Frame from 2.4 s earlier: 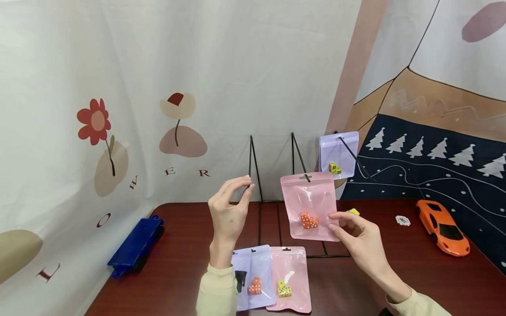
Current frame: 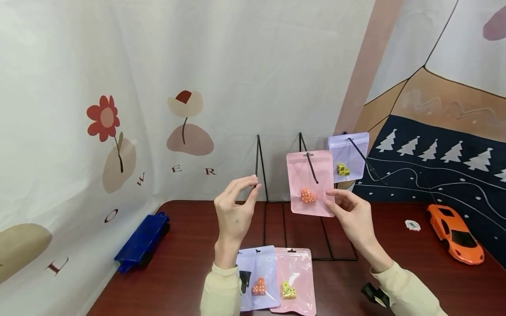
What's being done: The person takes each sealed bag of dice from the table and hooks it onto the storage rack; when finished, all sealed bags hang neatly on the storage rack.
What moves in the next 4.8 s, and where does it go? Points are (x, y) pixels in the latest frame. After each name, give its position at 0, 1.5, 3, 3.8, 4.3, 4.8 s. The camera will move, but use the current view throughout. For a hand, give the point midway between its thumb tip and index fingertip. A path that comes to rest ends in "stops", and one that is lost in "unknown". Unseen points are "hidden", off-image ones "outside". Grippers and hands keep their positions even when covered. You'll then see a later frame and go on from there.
pink bag with orange dice: (311, 183) (304, 170) (303, 163) (301, 159) stops
right hand: (319, 198) (311, 182) (309, 174) (315, 173) (316, 183) (311, 206)

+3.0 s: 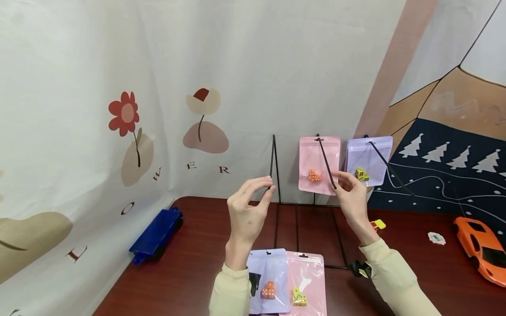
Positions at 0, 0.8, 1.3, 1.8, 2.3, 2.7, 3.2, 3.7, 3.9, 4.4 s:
right hand: (325, 177) (332, 176) (332, 186) (326, 211) (334, 241) (331, 256) (322, 278) (318, 291) (317, 292) (316, 299)

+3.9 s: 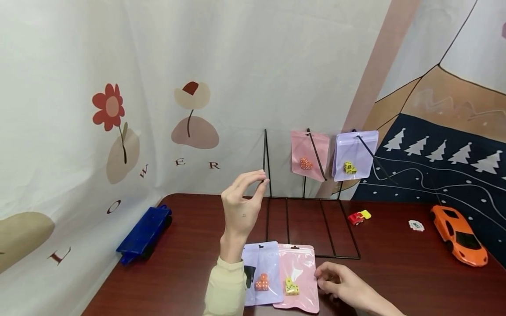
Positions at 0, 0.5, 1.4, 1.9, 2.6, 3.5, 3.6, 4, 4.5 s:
pink bag with yellow dice: (297, 278) (297, 278) (308, 275) (311, 269) (312, 246) (326, 222) (327, 219) (327, 212) (327, 210)
right hand: (309, 281) (309, 289) (317, 278) (320, 271) (324, 255) (341, 234) (342, 231) (341, 225) (341, 222)

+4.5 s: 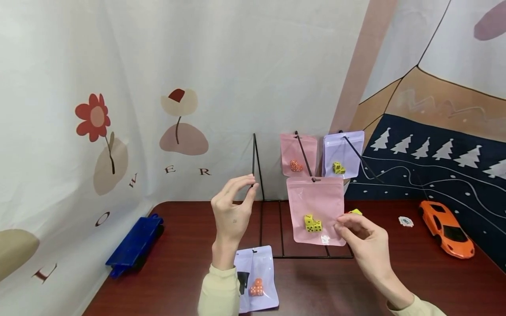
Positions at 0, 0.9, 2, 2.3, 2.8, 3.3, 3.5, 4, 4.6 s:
pink bag with yellow dice: (317, 211) (311, 199) (304, 184) (302, 178) (301, 173) (301, 169) (300, 168) (299, 165) (298, 162)
right hand: (330, 223) (323, 211) (314, 194) (310, 190) (309, 184) (309, 180) (308, 179) (307, 176) (307, 172)

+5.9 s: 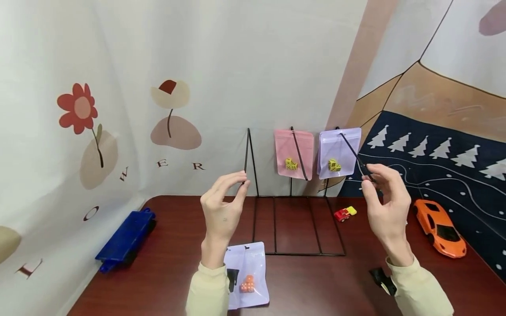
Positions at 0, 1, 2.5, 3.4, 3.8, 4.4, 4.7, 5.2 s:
lavender bag with yellow dice: (234, 263) (234, 263) (222, 281) (224, 271) (228, 260) (242, 245) (241, 234) (244, 220)
left hand: (241, 179) (208, 204) (196, 287) (196, 276) (198, 268) (208, 254) (207, 244) (211, 231)
right hand: (360, 173) (366, 177) (365, 181) stops

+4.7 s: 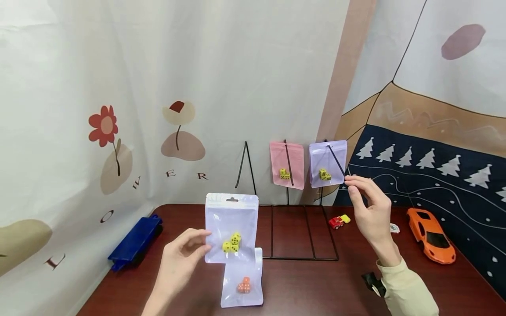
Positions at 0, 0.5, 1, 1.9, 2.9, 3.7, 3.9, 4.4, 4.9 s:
lavender bag with yellow dice: (232, 228) (234, 216) (234, 216) (241, 207) (244, 193) (245, 180) (245, 177) (243, 172) (244, 169)
left hand: (204, 240) (208, 228) (210, 228) (217, 220) (223, 206) (225, 192) (225, 189) (224, 182) (225, 179)

